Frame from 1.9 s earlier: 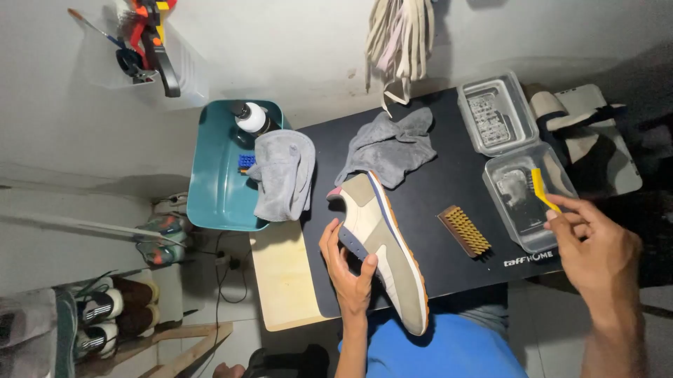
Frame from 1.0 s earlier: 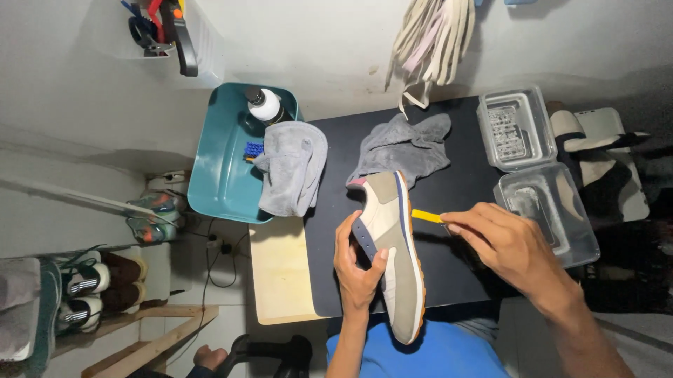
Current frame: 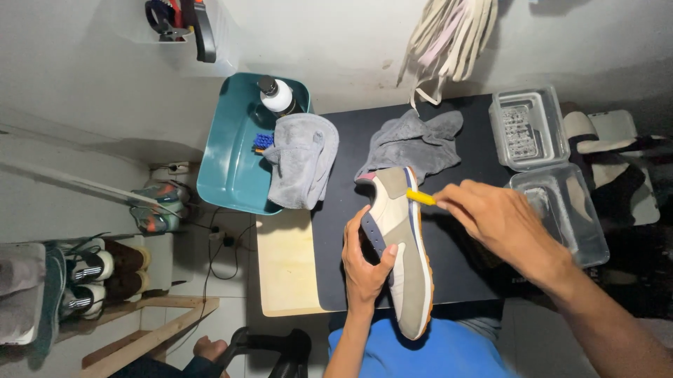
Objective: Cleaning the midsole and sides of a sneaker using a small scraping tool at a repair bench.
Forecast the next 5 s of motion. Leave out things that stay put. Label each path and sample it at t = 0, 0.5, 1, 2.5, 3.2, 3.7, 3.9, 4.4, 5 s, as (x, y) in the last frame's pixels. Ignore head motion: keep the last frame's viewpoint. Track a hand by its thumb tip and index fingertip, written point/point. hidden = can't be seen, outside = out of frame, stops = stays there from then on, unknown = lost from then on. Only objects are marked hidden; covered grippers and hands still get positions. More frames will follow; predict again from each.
small yellow-handled brush: (433, 202) (428, 229) (431, 249) (451, 281) (437, 257) (442, 268) (439, 256) (434, 250) (411, 172)
left hand: (393, 244)/(367, 209) (400, 251)/(368, 231) (400, 251)/(369, 231) (402, 251)/(370, 230) (402, 251)/(369, 232) (402, 250)/(368, 230) (401, 252)/(368, 231) (400, 251)/(368, 231) (404, 256)/(371, 224)
right hand: (443, 210)/(440, 199) (439, 240)/(435, 235) (448, 275)/(433, 249) (477, 305)/(457, 283) (448, 281)/(437, 257) (458, 297)/(446, 270) (455, 280)/(442, 255) (447, 267)/(436, 250) (428, 181)/(416, 176)

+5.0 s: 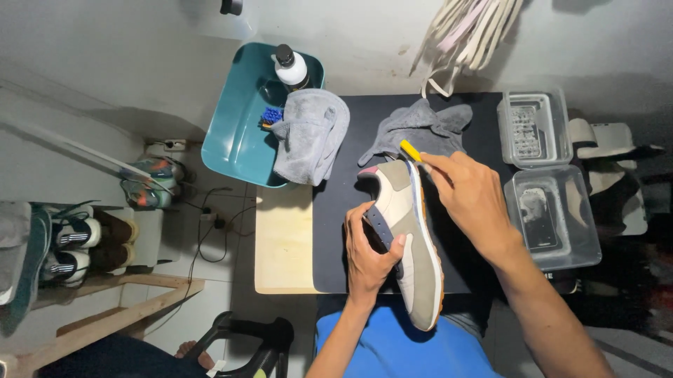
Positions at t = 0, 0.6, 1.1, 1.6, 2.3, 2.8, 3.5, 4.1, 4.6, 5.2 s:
beige and white sneaker: (410, 239) (397, 242) (383, 247) (384, 247) (387, 247) (385, 247) (382, 247) (381, 248) stops
small yellow-handled brush: (419, 158) (465, 159) (456, 158) (448, 163) (454, 158) (452, 158) (435, 213) (430, 217) (436, 201) (421, 266)
left hand: (405, 238)/(373, 207) (393, 236)/(378, 189) (376, 242)/(374, 198) (379, 240)/(376, 197) (381, 240)/(379, 199) (381, 240)/(379, 198) (373, 235)/(377, 199) (378, 242)/(376, 198) (377, 242)/(374, 197) (369, 237)/(358, 192)
right hand: (435, 167)/(423, 162) (447, 162)/(450, 161) (434, 168)/(448, 169) (431, 175)/(444, 171) (438, 174)/(447, 167) (431, 171)/(442, 167) (435, 223)/(438, 214) (437, 229)/(434, 226) (438, 209)/(444, 209) (416, 270)/(418, 267)

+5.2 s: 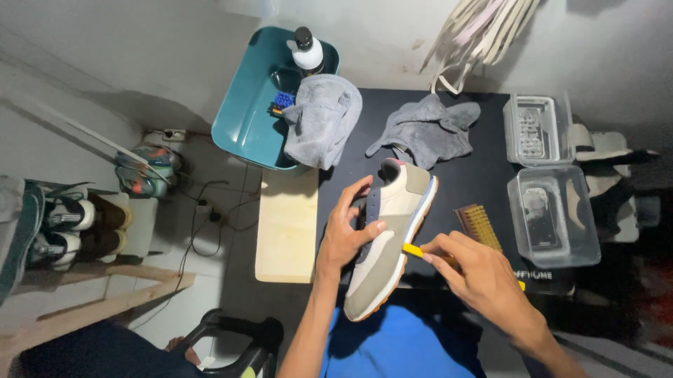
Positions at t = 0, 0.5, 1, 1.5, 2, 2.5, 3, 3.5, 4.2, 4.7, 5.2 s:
beige and white sneaker: (391, 238) (389, 244) (395, 247) (390, 247) (393, 250) (393, 250) (398, 252) (400, 252) (402, 250) stops
small yellow-handled brush: (431, 256) (446, 205) (419, 260) (432, 232) (427, 294) (423, 280) (427, 262) (427, 232) (431, 225) (438, 189) (441, 182)
left hand: (383, 223)/(372, 180) (378, 229)/(369, 196) (381, 232)/(370, 202) (373, 236)/(362, 205) (378, 236)/(364, 206) (378, 236)/(364, 207) (385, 238)/(369, 209) (383, 238)/(369, 210) (388, 237)/(371, 210) (388, 233)/(373, 208) (388, 231)/(374, 205)
right hand: (426, 259)/(428, 257) (455, 212)/(443, 194) (431, 275)/(417, 259) (438, 246)/(427, 222) (467, 323)/(430, 287) (461, 321)/(425, 273) (449, 288)/(429, 254) (445, 254)/(429, 225) (449, 248)/(434, 219) (452, 211)/(439, 184) (454, 197)/(441, 174)

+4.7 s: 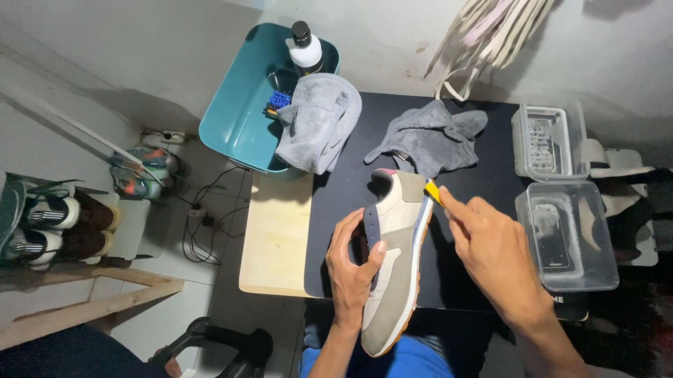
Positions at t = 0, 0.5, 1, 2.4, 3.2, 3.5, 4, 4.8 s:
small yellow-handled brush: (437, 196) (441, 188) (440, 189) (428, 270) (436, 226) (439, 218) (423, 277) (431, 246)
right hand: (452, 221)/(439, 190) (455, 205)/(441, 180) (451, 203)/(441, 181) (447, 290)/(427, 258) (455, 252)/(435, 204) (452, 236)/(440, 189) (437, 308)/(422, 256) (447, 265)/(422, 230)

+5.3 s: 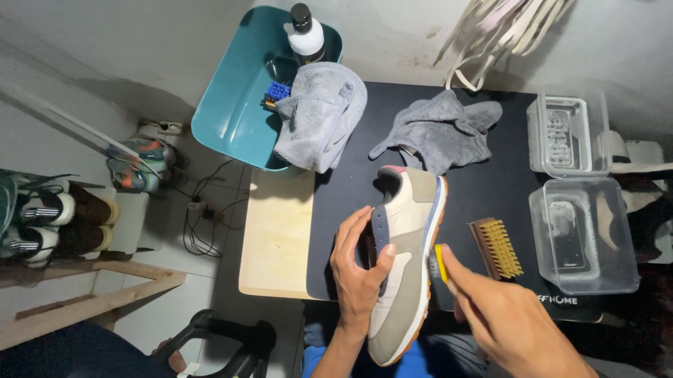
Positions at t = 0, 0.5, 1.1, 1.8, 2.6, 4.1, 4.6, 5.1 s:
beige and white sneaker: (405, 261) (405, 263) (405, 265) (407, 265) (406, 265) (415, 259) (433, 195) (445, 195)
small yellow-handled brush: (443, 271) (441, 277) (448, 242) (452, 177) (449, 204) (450, 274) (476, 225) (467, 299)
left hand: (391, 244)/(373, 212) (391, 246)/(373, 213) (391, 246)/(373, 213) (390, 244)/(373, 214) (391, 244)/(374, 213) (403, 230)/(387, 219) (421, 155)/(412, 151) (440, 158)/(421, 158)
right hand: (465, 302)/(439, 247) (466, 306)/(440, 259) (469, 266)/(447, 226) (468, 185)/(448, 160) (461, 220)/(444, 188) (454, 289)/(446, 244) (475, 232)/(474, 194) (475, 317)/(464, 270)

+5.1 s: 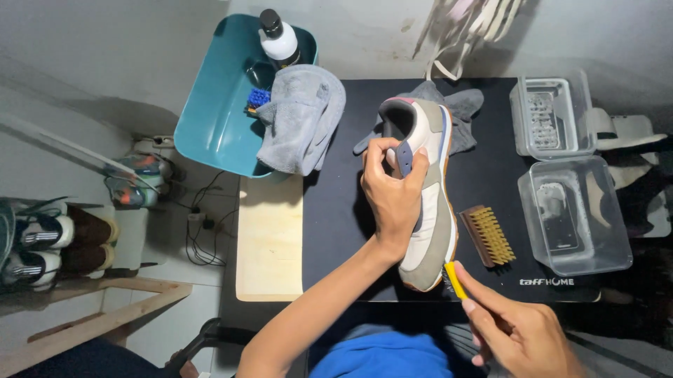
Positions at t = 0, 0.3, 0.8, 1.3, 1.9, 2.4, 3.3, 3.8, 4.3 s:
small yellow-handled brush: (461, 292) (462, 242) (558, 250) (562, 203) (595, 229) (546, 230) (452, 251) (441, 296) (455, 276)
left hand: (419, 155)/(401, 156) (412, 150)/(396, 154) (397, 151)/(381, 152) (401, 150)/(385, 151) (408, 150)/(389, 151) (408, 149)/(389, 149) (399, 154)/(381, 153) (395, 154)/(381, 155) (388, 157)/(374, 161)
right hand: (469, 309)/(456, 263) (465, 255)/(465, 215) (553, 273)/(568, 221) (564, 215)/(566, 189) (594, 238)/(604, 211) (550, 249)/(563, 203) (460, 279)/(456, 231) (452, 326)/(449, 273) (455, 301)/(464, 258)

